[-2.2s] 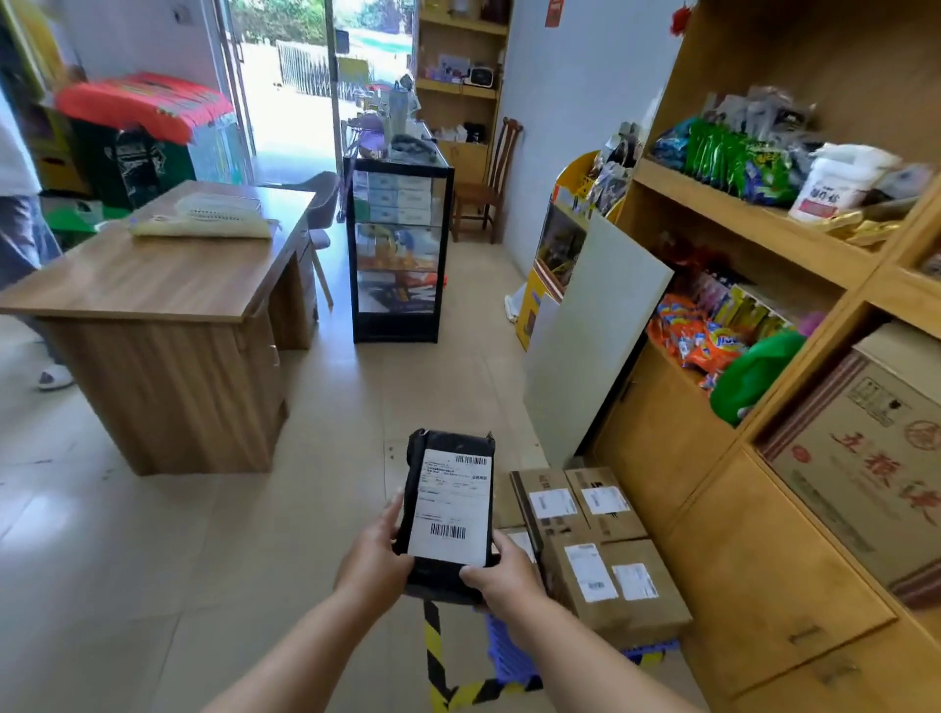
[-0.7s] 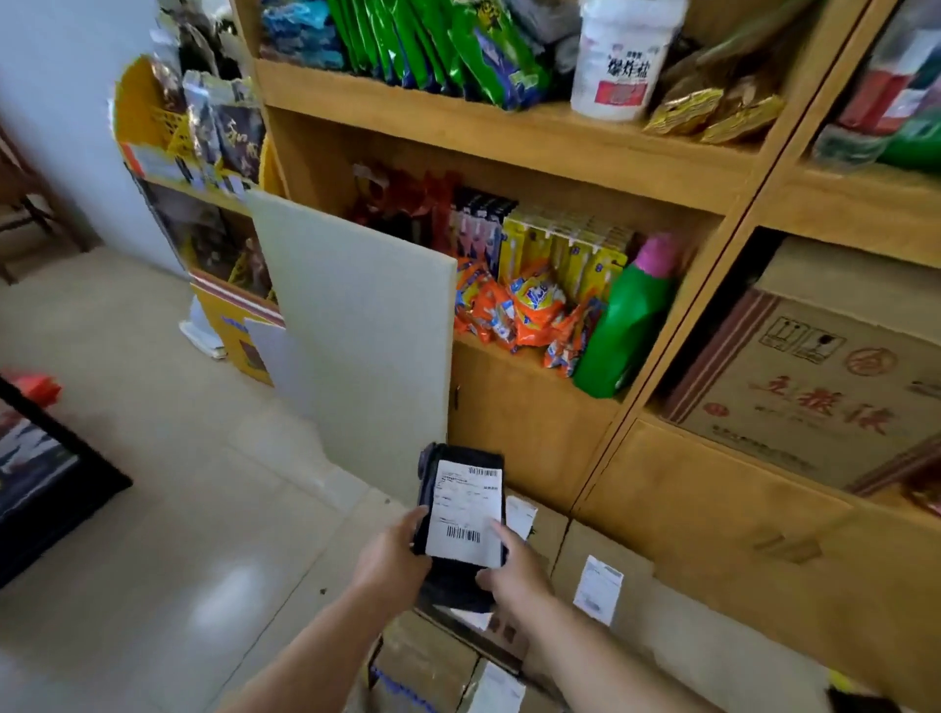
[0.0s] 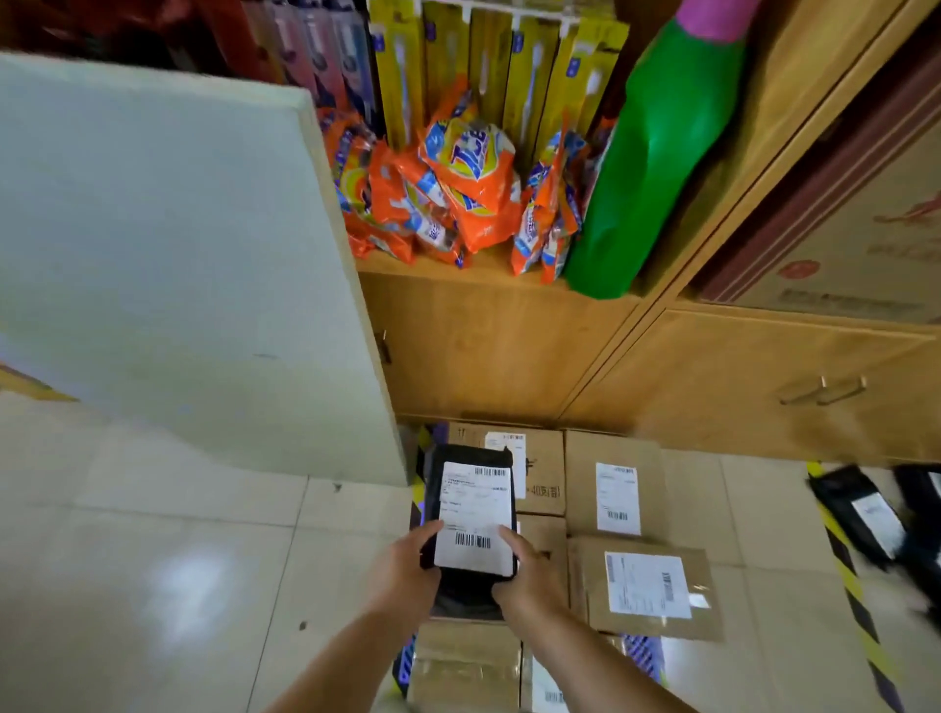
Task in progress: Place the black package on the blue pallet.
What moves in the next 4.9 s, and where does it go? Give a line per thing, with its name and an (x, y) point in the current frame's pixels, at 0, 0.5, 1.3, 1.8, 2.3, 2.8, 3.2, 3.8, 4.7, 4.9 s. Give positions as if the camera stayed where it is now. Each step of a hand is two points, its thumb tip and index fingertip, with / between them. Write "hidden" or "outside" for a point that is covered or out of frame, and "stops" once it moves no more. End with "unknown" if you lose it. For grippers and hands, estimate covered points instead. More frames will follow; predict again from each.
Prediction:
small black package with white label: (472, 526) (481, 477) (472, 475) (473, 474) (476, 487) (476, 488) (471, 480) stops
left hand: (424, 569)/(445, 519) (450, 505)/(458, 472) (473, 510)/(467, 475) (481, 505)/(472, 467) (522, 451)/(515, 426) (514, 450)/(508, 436) (498, 445)/(504, 424) (476, 482)/(473, 438) outside unknown
right hand: (501, 590)/(497, 528) (499, 519)/(501, 481) (483, 465)/(476, 433) (500, 483)/(514, 454) (505, 546)/(536, 499) (504, 582)/(521, 516) (510, 546)/(522, 499) (552, 496)/(561, 454) outside unknown

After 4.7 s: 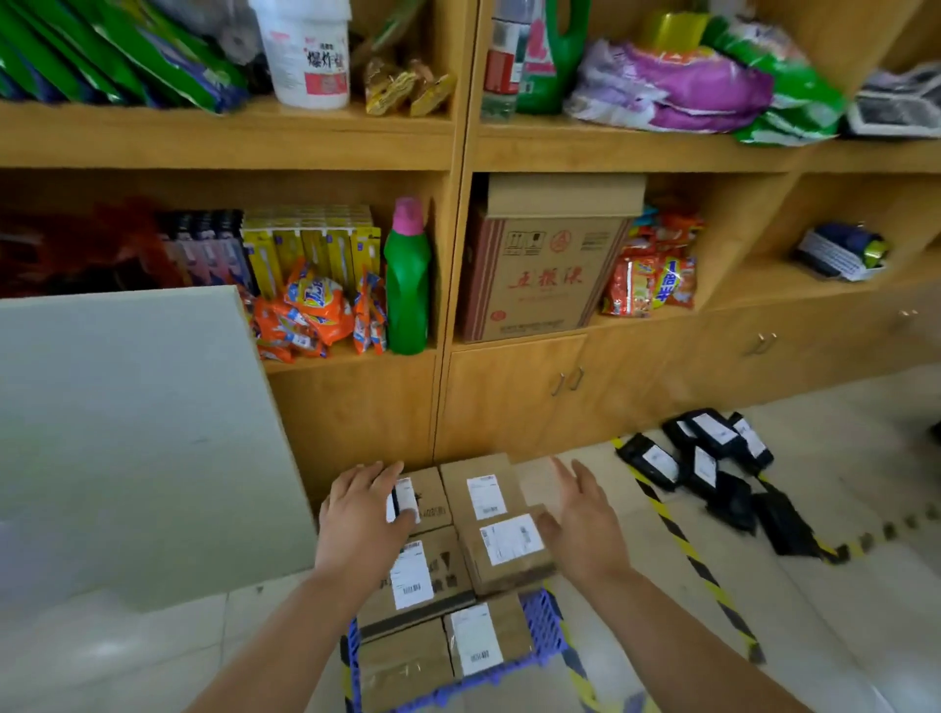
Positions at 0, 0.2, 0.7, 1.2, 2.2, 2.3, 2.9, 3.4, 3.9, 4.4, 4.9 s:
flat black package with white label: (787, 522) (787, 522) (787, 522) (787, 522) (787, 522) (787, 522) (787, 522) (787, 522) (777, 516) (799, 479) (852, 414)
left hand: (412, 497)/(395, 447) (496, 493)/(484, 439) (782, 484)/(761, 438) (895, 443)/(872, 409) (938, 391)/(914, 369) outside/(917, 376) (868, 444)/(845, 428) (784, 497)/(769, 482) (771, 510)/(758, 495) (799, 482)/(782, 466) (850, 416)/(841, 418)
right hand: (541, 504)/(558, 448) (635, 512)/(662, 459) (919, 541)/outside outside outside outside (899, 464)/(886, 451) (792, 511)/(795, 498) (772, 523)/(786, 505) (800, 485)/(811, 464) (866, 417)/(859, 399)

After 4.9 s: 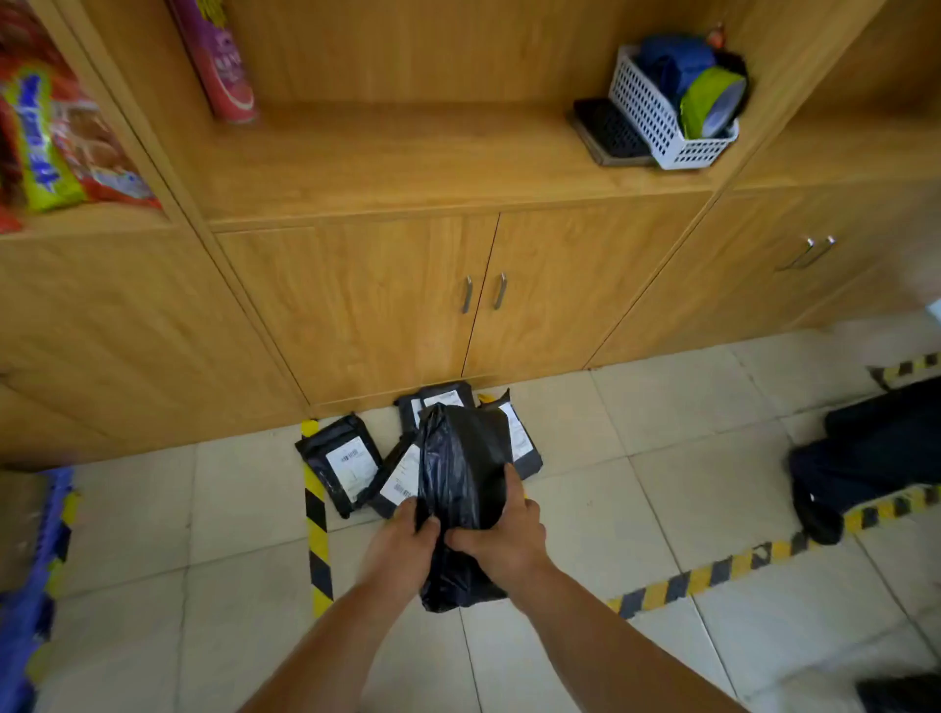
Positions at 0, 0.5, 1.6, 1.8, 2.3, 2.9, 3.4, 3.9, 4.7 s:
flat black package with white label: (463, 503) (395, 389) outside outside hidden hidden hidden hidden outside
left hand: (432, 516)/(432, 511) (331, 430)/(354, 443) outside unknown
right hand: (439, 536)/(503, 463) (358, 453)/(395, 369) outside outside unknown

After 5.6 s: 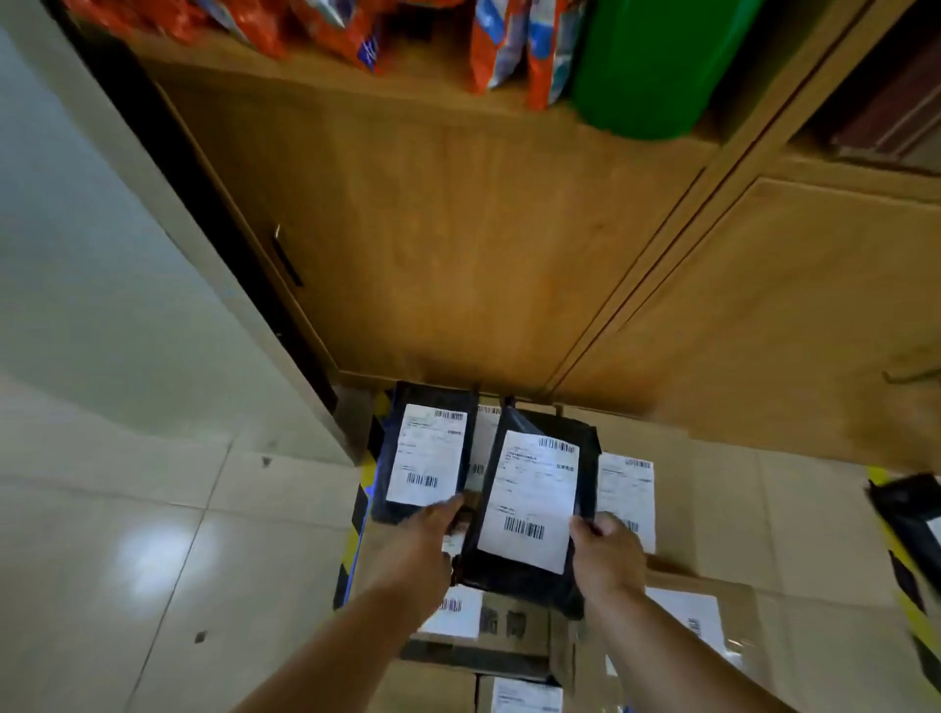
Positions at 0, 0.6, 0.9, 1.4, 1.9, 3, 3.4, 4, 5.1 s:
flat black package with white label: (532, 504) (506, 471) (504, 469) (503, 465) (503, 465) (503, 465) (503, 465) (503, 465) hidden
left hand: (436, 548)/(456, 481) (441, 530)/(449, 455) (459, 536)/(449, 455) (464, 527)/(450, 455) (461, 542)/(453, 455) outside/(626, 686) unknown
right hand: (575, 515)/(570, 528) (538, 476)/(539, 490) (531, 477)/(530, 472) (467, 516)/(494, 445) (466, 519)/(494, 446) unknown

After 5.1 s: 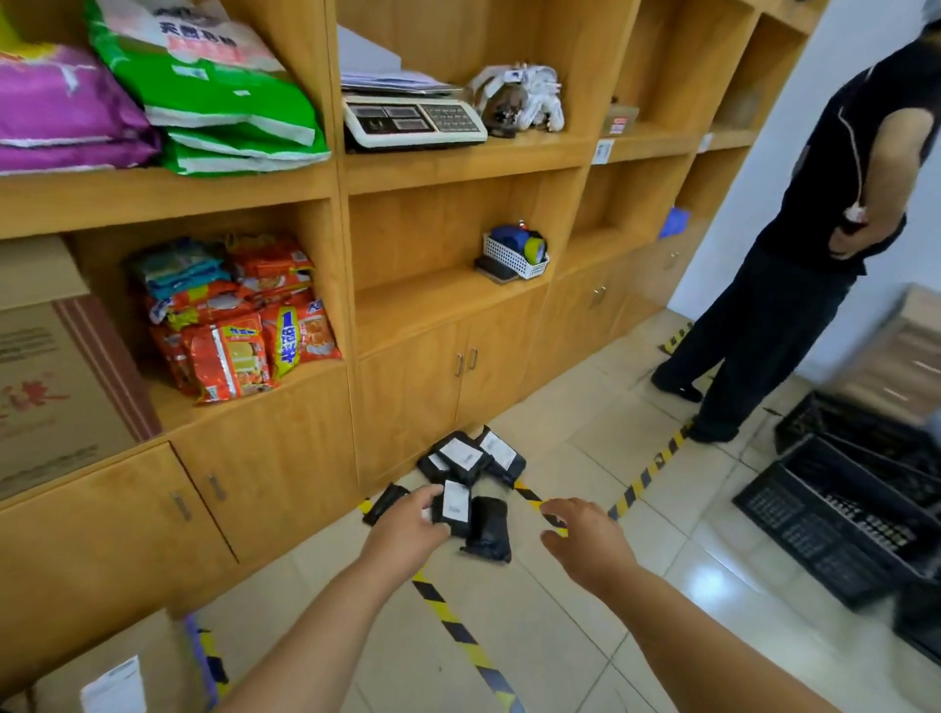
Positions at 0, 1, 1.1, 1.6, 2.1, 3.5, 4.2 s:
wide black package with white label: (462, 456) (462, 456) (462, 456) (462, 456) (462, 456) (467, 447) (469, 404)
left hand: (444, 523)/(441, 480) (554, 396)/(545, 384) (547, 396)/(537, 385) (510, 387)/(502, 382) (477, 423)/(470, 418) (467, 450)/(464, 452) (476, 415)/(454, 420)
right hand: (542, 524)/(536, 501) (621, 378)/(610, 373) (612, 375)/(601, 371) (557, 369)/(548, 367) (510, 409)/(503, 405) (482, 449)/(476, 452) (485, 390)/(486, 398)

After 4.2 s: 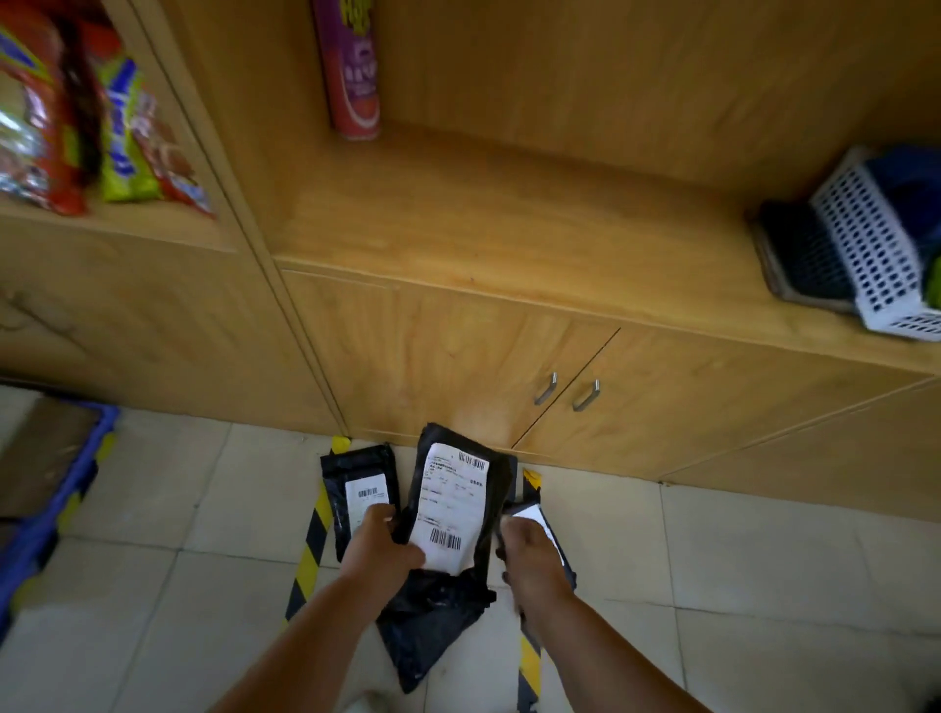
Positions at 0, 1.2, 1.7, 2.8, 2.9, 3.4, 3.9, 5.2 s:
wide black package with white label: (456, 510) outside hidden hidden hidden hidden hidden outside
left hand: (422, 559)/(396, 515) outside unknown
right hand: (504, 520)/(495, 533) outside unknown

